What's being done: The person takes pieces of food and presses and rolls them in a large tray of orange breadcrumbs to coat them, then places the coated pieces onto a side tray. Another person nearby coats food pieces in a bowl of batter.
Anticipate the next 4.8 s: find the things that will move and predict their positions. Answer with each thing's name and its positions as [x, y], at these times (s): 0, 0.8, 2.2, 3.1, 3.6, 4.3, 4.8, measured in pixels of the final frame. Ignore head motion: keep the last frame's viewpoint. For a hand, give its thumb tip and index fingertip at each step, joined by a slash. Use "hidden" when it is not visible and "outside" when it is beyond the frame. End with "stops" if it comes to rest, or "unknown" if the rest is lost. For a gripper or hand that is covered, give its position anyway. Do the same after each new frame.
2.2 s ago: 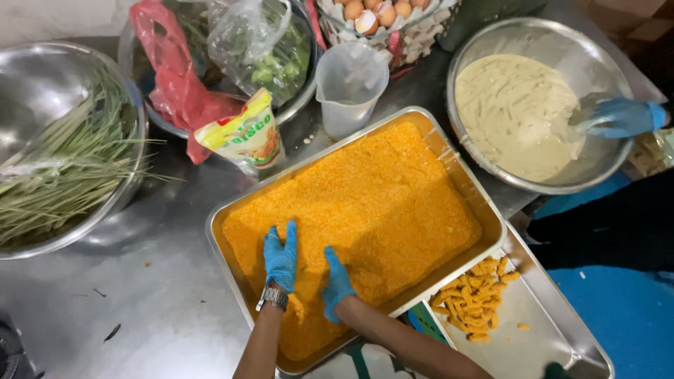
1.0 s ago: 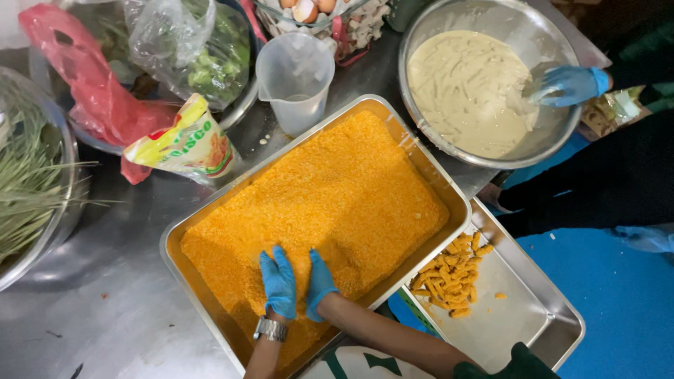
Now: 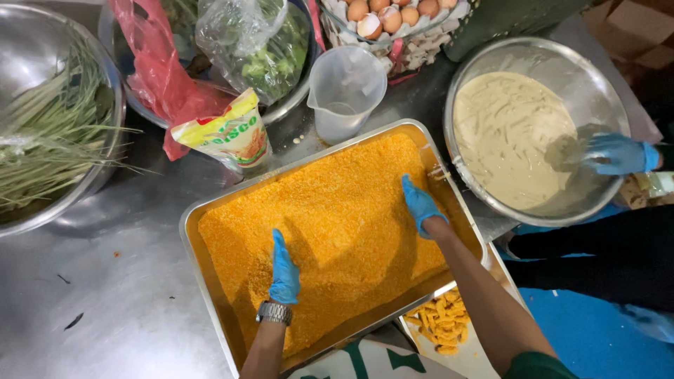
left hand: [280, 241]/[280, 229] [287, 258]/[289, 252] [265, 269]/[276, 261] [269, 272]/[277, 262] [283, 261]/[301, 250] [285, 296]/[278, 285] [293, 263]/[300, 256]
right hand: [402, 177]/[401, 182] [391, 165]/[395, 176] [298, 225]/[292, 222] [388, 190]/[387, 191] [361, 184]/[365, 189] [414, 197]/[421, 202] [392, 213]/[390, 217]

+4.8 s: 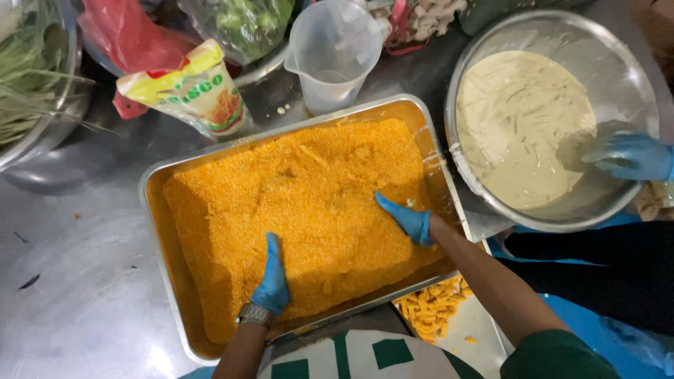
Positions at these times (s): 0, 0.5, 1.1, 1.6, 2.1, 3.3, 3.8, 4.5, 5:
handful of breaded food sticks: hidden hidden hidden hidden hidden [279, 253] [271, 259] [267, 261] [263, 261]
left hand: [269, 242]/[280, 236] [291, 224]/[313, 214] [299, 223]/[298, 207] [314, 229]/[307, 214] [257, 258]/[233, 250] [249, 250]/[254, 240] [256, 252]/[259, 247] [249, 252]/[253, 243] [241, 259]/[253, 247]
right hand: [379, 200]/[379, 203] [370, 180]/[362, 181] [321, 214]/[312, 201] [326, 231]/[324, 213] [297, 239]/[298, 215] [292, 237]/[304, 231] [284, 234]/[289, 233] [274, 243]/[280, 236] [274, 270]/[271, 248]

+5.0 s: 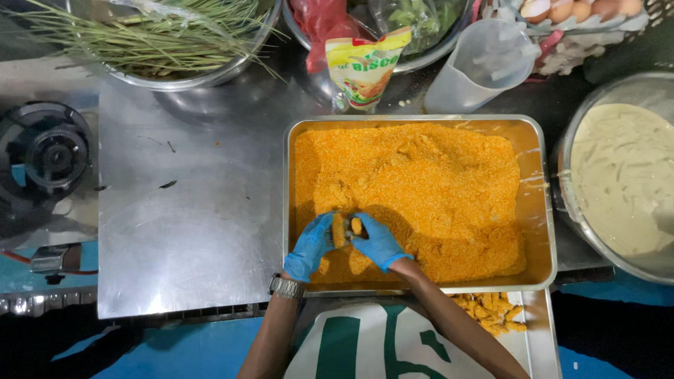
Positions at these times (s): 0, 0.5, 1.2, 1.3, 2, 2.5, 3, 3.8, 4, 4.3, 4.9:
handful of breaded food sticks: [344, 228] [429, 252] hidden hidden hidden hidden hidden hidden hidden hidden hidden
breaded food stick: hidden [338, 191] [334, 219] [332, 216] [471, 285] hidden hidden hidden hidden hidden hidden
left hand: [328, 219]/[338, 214] [348, 201]/[344, 175] [330, 218]/[334, 218] [340, 223]/[337, 218] [374, 184]/[360, 161] [361, 209]/[358, 191] [395, 176]/[397, 156] [360, 202]/[357, 188] [366, 213]/[361, 196] [362, 200]/[353, 177] [355, 218]/[350, 205]
right hand: [353, 239]/[354, 219] [456, 231]/[420, 226] [539, 296]/[547, 296] [477, 269]/[488, 255] [487, 277]/[465, 270] [495, 278]/[498, 271] [418, 222]/[409, 221] [426, 236]/[413, 237] [516, 295]/[497, 282] [518, 294]/[532, 289] [388, 215]/[390, 209]

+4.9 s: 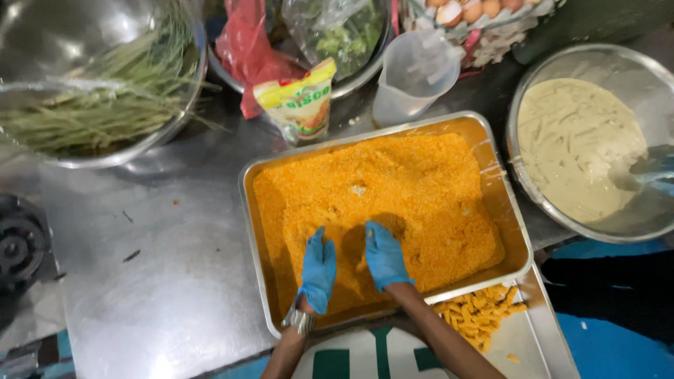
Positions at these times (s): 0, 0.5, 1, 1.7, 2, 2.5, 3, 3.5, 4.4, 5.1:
breaded food stick: hidden hidden hidden hidden hidden [330, 233] [366, 237] [485, 347] hidden hidden
left hand: [334, 243]/[326, 230] [316, 242]/[313, 229] [339, 278]/[326, 249] [323, 260]/[317, 244] [324, 222]/[326, 197] [320, 224]/[326, 216] [318, 241]/[323, 221] [281, 240]/[283, 232] [345, 205]/[347, 189] [315, 252]/[307, 236]
right hand: [365, 233]/[366, 225] [363, 228]/[362, 221] [352, 237]/[353, 231] [345, 233]/[336, 233] [368, 229]/[363, 225] [372, 233]/[366, 226] [384, 213]/[354, 216] [501, 326]/[491, 317] [346, 250]/[361, 227] [345, 242]/[354, 233]

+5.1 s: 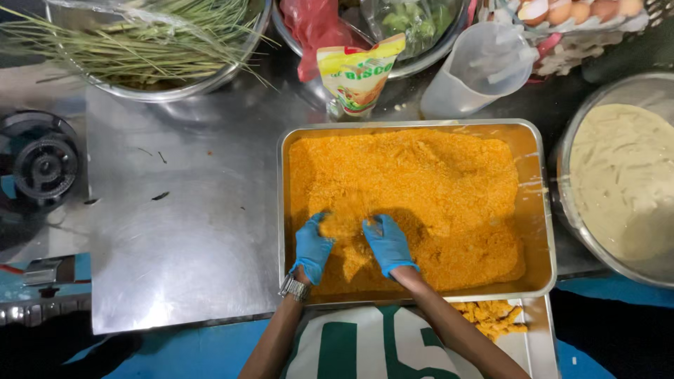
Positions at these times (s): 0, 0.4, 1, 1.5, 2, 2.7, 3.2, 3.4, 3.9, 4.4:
breaded food stick: hidden hidden hidden hidden hidden [329, 221] [397, 273] [428, 297] [520, 367] [520, 367]
left hand: [333, 229]/[328, 212] [343, 232]/[330, 209] [330, 224]/[310, 205] [345, 232]/[342, 219] [339, 234]/[333, 219] [337, 225]/[336, 223] [392, 198]/[385, 162] [387, 211]/[375, 173] [348, 203]/[350, 194] [343, 216]/[347, 202]
right hand: [363, 226]/[373, 219] [387, 209]/[365, 205] [380, 220]/[377, 212] [376, 209]/[374, 207] [397, 209]/[393, 205] [370, 211]/[374, 214] [459, 272]/[452, 258] [522, 326]/[524, 330] [394, 233]/[399, 223] [359, 210]/[363, 202]

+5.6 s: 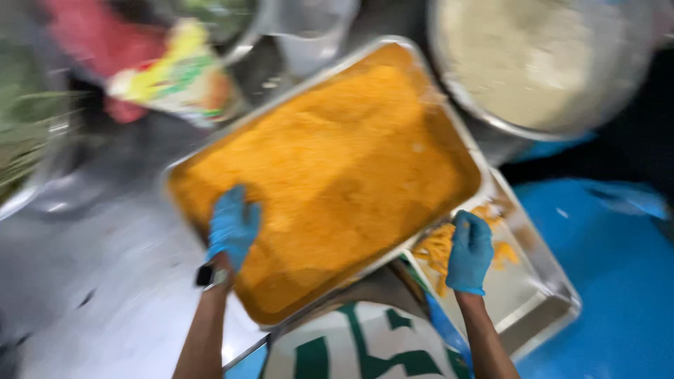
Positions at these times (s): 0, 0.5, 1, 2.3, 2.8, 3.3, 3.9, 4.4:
left hand: [255, 206]/[239, 187] [265, 209]/[260, 195] [254, 214]/[252, 199] [266, 254]/[258, 247] [270, 251]/[263, 236] [292, 242]/[275, 234] [275, 219]/[282, 213] [284, 240]/[266, 230]
right hand: [458, 222]/[457, 215] [292, 196]/[298, 190] [286, 184]/[273, 192] [373, 259]/[371, 244] [285, 208]/[294, 214] [302, 224]/[319, 213] [294, 199]/[300, 195] [310, 220]/[319, 205]

